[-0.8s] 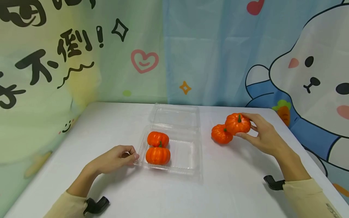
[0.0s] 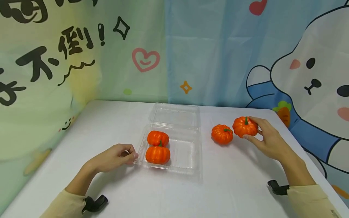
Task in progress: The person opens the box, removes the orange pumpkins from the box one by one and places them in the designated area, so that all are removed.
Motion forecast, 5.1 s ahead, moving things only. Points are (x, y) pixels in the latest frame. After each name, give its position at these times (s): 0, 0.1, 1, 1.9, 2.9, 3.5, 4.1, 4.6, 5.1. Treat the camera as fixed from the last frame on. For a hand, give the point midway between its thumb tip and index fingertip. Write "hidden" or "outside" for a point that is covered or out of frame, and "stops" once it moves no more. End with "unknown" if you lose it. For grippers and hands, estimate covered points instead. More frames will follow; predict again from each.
small orange pumpkin: (245, 127) (246, 127) (246, 135) (244, 137) stops
right hand: (248, 127) (249, 127) (249, 133) (247, 134) (244, 127) (240, 125) (234, 124) (226, 125) (218, 125)

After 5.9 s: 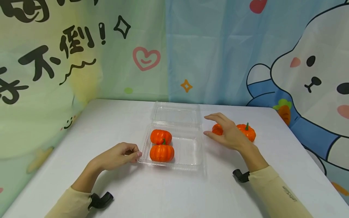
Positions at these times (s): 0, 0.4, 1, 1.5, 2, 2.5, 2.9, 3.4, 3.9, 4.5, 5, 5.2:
right hand: (209, 126) (202, 128) (195, 132) (189, 133) (184, 135) (179, 139) (176, 143) (173, 148) (169, 151) stops

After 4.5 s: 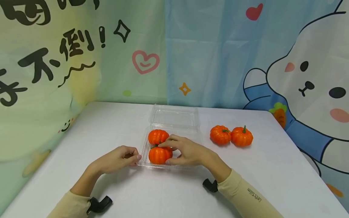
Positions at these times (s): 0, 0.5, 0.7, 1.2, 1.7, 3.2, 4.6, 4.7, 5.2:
small orange pumpkin: (160, 156) (162, 155) (163, 154) (168, 148) (178, 141) (219, 127) (258, 122) (261, 122) (268, 125)
left hand: (144, 160) (145, 160) (145, 160) (145, 160) (144, 160) (147, 159) (150, 156) stops
right hand: (168, 153) (169, 156) (169, 155) (177, 149) (185, 139) (224, 129) (262, 124) (264, 123) (271, 126)

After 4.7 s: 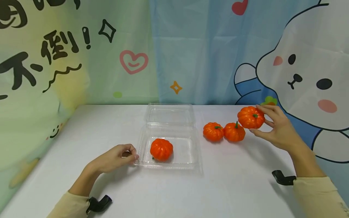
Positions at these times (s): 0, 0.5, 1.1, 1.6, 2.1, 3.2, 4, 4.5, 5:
small orange pumpkin: (251, 117) (257, 120) (257, 125) (255, 129) (253, 132) (251, 133) stops
right hand: (254, 119) (261, 121) (260, 126) (259, 130) (258, 132) (255, 132) (251, 126) (242, 124) (235, 123)

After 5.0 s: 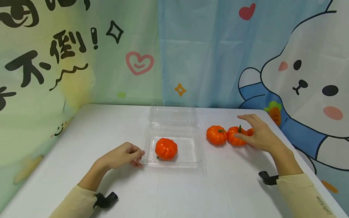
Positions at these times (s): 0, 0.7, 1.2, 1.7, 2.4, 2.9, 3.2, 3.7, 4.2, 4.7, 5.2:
right hand: (239, 126) (227, 126) (221, 128) (215, 129) (207, 130) (201, 131) (198, 131) (192, 133) (185, 137) (178, 142) (175, 146)

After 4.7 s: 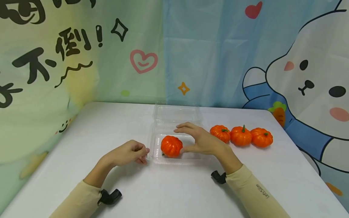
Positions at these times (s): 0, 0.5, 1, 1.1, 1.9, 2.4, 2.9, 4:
small orange pumpkin: (171, 147) (171, 147) (172, 147) (172, 146) (178, 142) (180, 140) (186, 134) (206, 123)
right hand: (182, 141) (178, 145) (176, 148) (175, 146) (179, 143) (184, 138) (191, 134) (209, 125)

